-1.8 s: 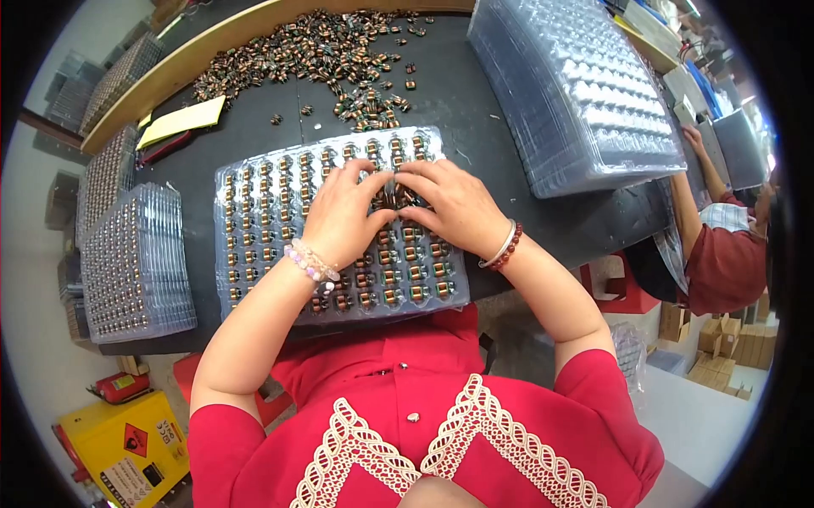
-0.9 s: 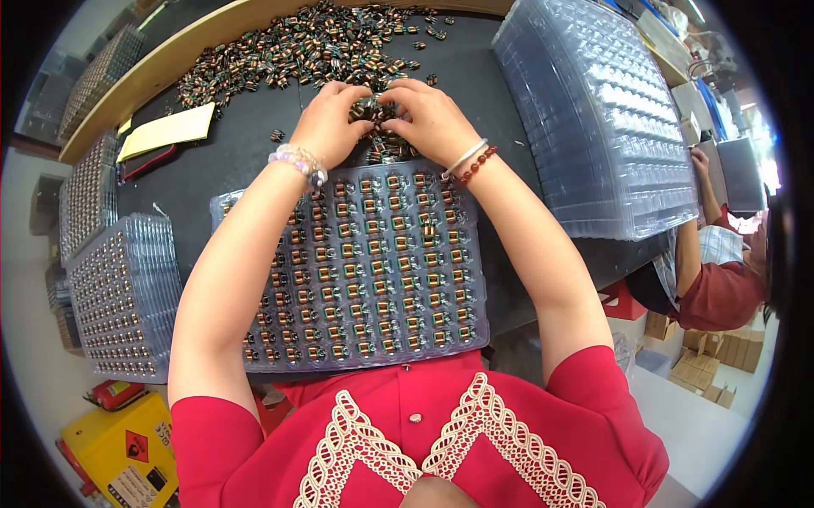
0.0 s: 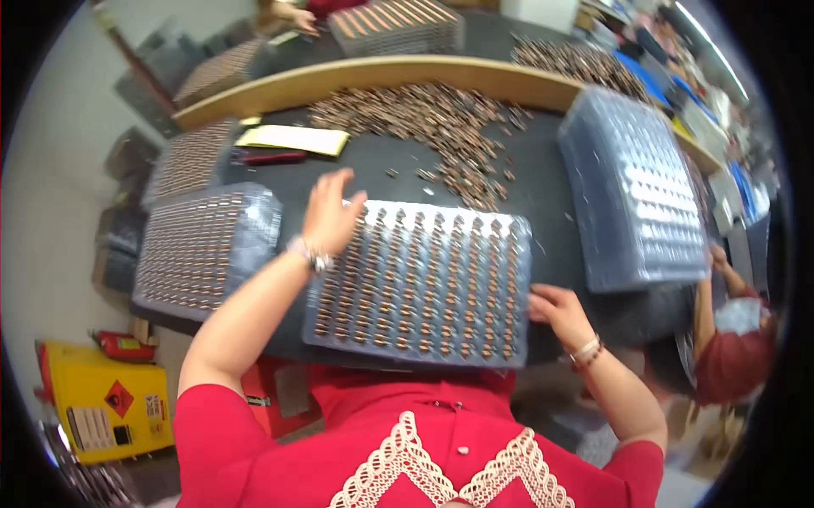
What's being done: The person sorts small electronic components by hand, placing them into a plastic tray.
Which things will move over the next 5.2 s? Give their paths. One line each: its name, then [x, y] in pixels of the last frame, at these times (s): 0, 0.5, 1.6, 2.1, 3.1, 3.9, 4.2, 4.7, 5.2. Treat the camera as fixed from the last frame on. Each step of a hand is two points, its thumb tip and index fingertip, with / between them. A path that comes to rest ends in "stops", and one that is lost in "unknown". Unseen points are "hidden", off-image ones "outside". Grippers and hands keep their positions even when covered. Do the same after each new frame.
clear plastic tray full of copper coils: [417, 282] [418, 276] [214, 258] [184, 261] [182, 250] [175, 246] stops
clear plastic compartment tray: [650, 182] [650, 182] [650, 182] [650, 182] [650, 182] [655, 176] [654, 179] [649, 171] [570, 14]
left hand: [361, 200]/[347, 173] [342, 235]/[345, 254] [144, 227]/[148, 227] [131, 242]/[134, 241] [160, 208]/[152, 181] [378, 305]/[397, 261] [371, 311]/[386, 267] [367, 322]/[381, 281] [300, 234]/[271, 194]
right hand: [529, 296]/[525, 288] [526, 278]/[521, 289] [295, 247]/[303, 220] [225, 270]/[246, 242] [616, 201]/[623, 177] [638, 212]/[639, 212] [649, 195]/[650, 199] [645, 209]/[645, 212] unknown

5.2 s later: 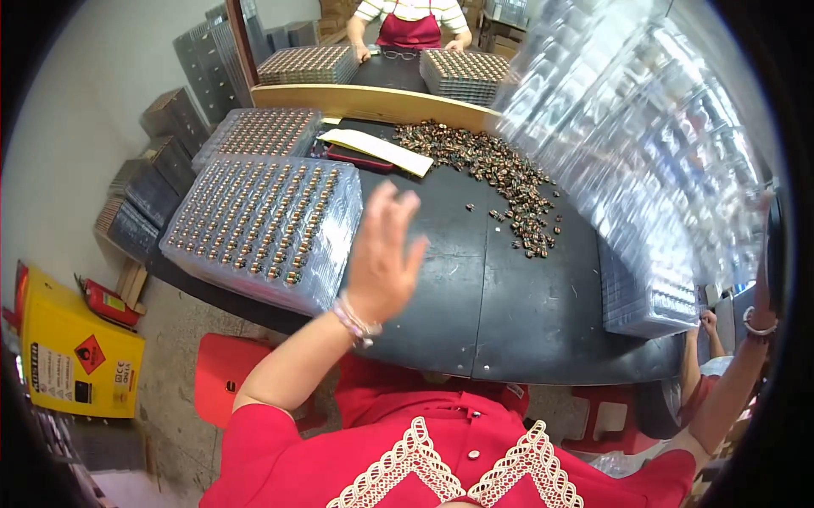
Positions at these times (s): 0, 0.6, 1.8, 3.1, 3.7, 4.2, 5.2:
clear plastic compartment tray: [642, 133] [482, 313] stops
handful of copper coil components: hidden hidden hidden [495, 187] [490, 272] [479, 309] [479, 309]
left hand: [420, 238]/[410, 196] [444, 220]/[450, 193] [410, 127]/[387, 132] [491, 175]/[491, 173] [490, 246]/[488, 244] [441, 270]/[449, 261] [496, 217]/[488, 206]
right hand: [763, 206]/[758, 192] [539, 275]/[561, 273] [517, 159]/[533, 164] [500, 175]/[500, 168] [500, 247]/[501, 233] [531, 293]/[525, 283] [524, 237]/[524, 230]

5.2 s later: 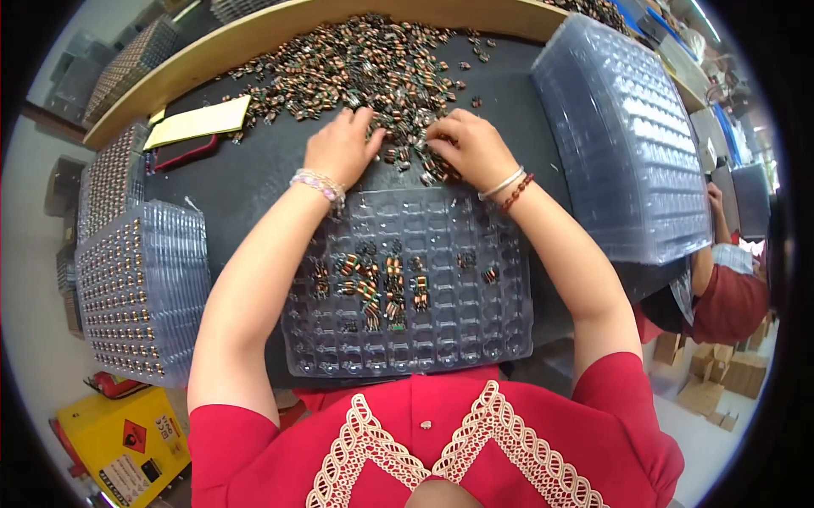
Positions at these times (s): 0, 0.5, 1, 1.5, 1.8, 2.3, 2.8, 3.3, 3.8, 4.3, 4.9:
left hand: [383, 134]/[368, 122] [394, 285]/[394, 262] [352, 276]/[355, 266] [365, 210]/[367, 198] [371, 217]/[370, 214] [364, 263]/[367, 244] [362, 263]/[361, 253] [342, 220]/[345, 211] [352, 235]/[354, 224] [369, 245]/[369, 231] [280, 204]/[294, 206]
right hand: [434, 150]/[432, 139] [434, 288]/[426, 276] [413, 300]/[406, 283] [406, 270]/[396, 259] [420, 233]/[414, 223] [399, 222]/[394, 209] [404, 237]/[392, 203] [396, 259]/[387, 235] [388, 293]/[372, 278] [399, 278]/[390, 270] [432, 246]/[424, 238]

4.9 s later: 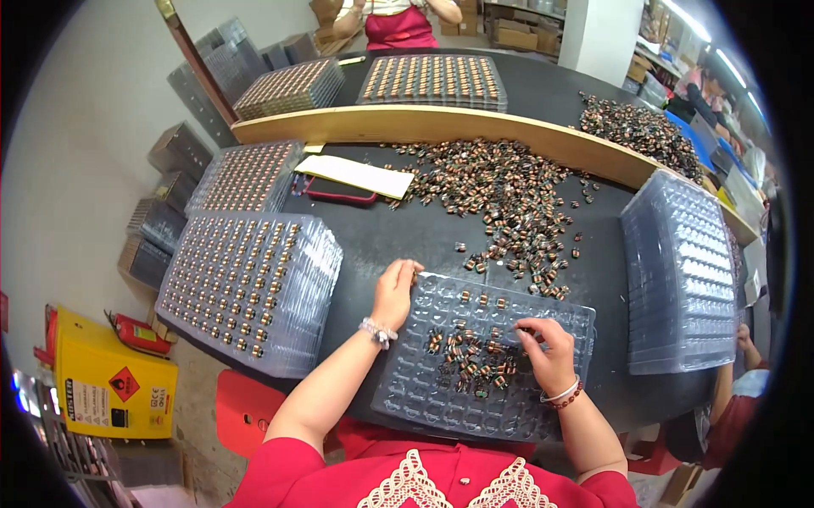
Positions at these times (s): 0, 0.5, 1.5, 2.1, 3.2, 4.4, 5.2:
left hand: [413, 264]/[421, 271] [440, 272]/[441, 272] [455, 292]/[460, 286] [440, 288]/[445, 276] [467, 325]/[475, 320] [501, 312]/[501, 306] [476, 296]/[485, 291]
right hand: [526, 333]/[523, 325] [541, 321]/[541, 307] [535, 302]/[540, 299] [492, 374]/[486, 361] [523, 319]/[528, 313] [510, 379]/[512, 368] [515, 368]/[513, 345]

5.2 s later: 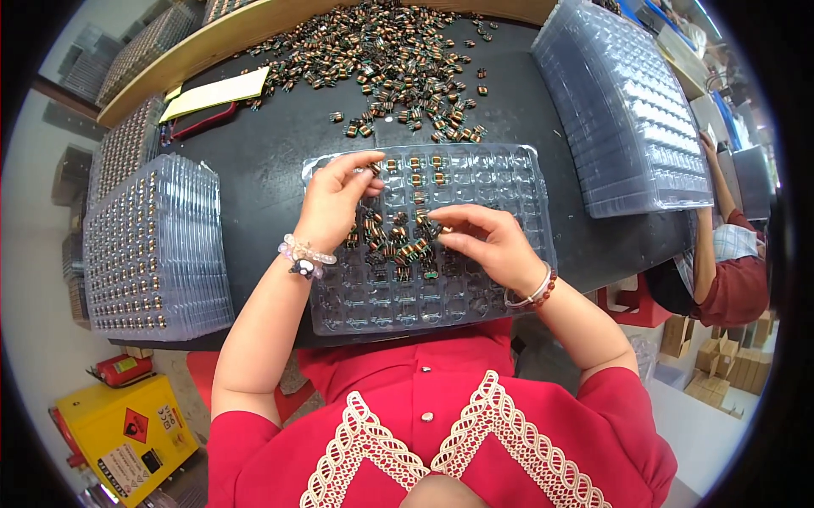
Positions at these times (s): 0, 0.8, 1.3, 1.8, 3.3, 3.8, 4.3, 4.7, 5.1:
left hand: [368, 170]/[379, 161] [383, 187]/[388, 173] [369, 236]/[372, 227] [378, 237]/[386, 218] [328, 201]/[334, 194] [324, 195]/[327, 187] [350, 240]/[351, 229] [339, 191]/[341, 184] [350, 183]/[347, 179]
right hand: [443, 240]/[431, 214] [456, 216]/[445, 205] [371, 180]/[372, 171] [388, 181]/[387, 176] [413, 271]/[406, 257] [412, 269]/[405, 255] [402, 233]/[399, 220] [406, 187]/[392, 176] [400, 197]/[391, 190]

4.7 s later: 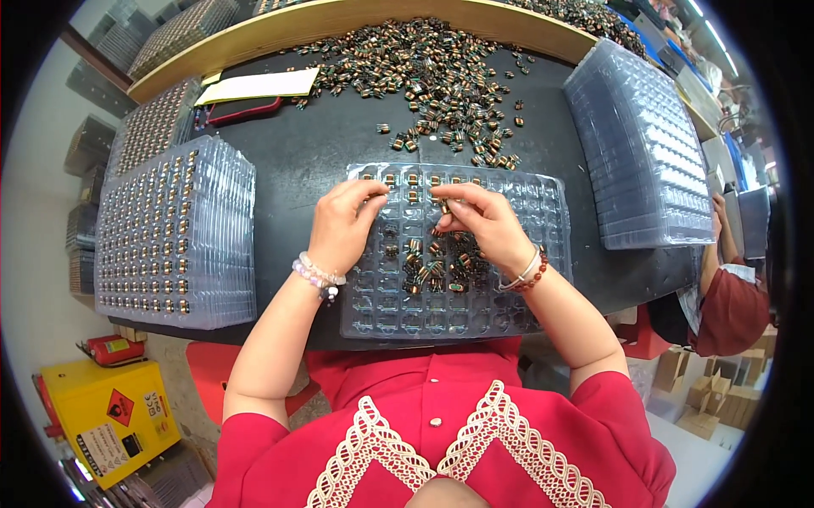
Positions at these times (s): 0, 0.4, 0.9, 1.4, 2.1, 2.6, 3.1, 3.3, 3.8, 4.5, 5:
left hand: [380, 200]/[382, 193] [388, 193]/[385, 189] [371, 208]/[375, 200] [363, 210]/[358, 206] [386, 254]/[386, 246] [387, 219]/[389, 216] [410, 265]/[411, 248] [394, 235]/[401, 219] [409, 236]/[414, 230] [410, 276]/[411, 263] [411, 271]/[414, 258]
right hand: [445, 204]/[432, 192] [437, 213]/[429, 205] [412, 213]/[414, 210] [415, 241]/[414, 232] [448, 235]/[441, 222] [468, 225]/[461, 205] [437, 217]/[432, 206] [436, 216]/[437, 207] [436, 215]/[446, 209] [444, 239]/[437, 230] [437, 234]/[437, 226]

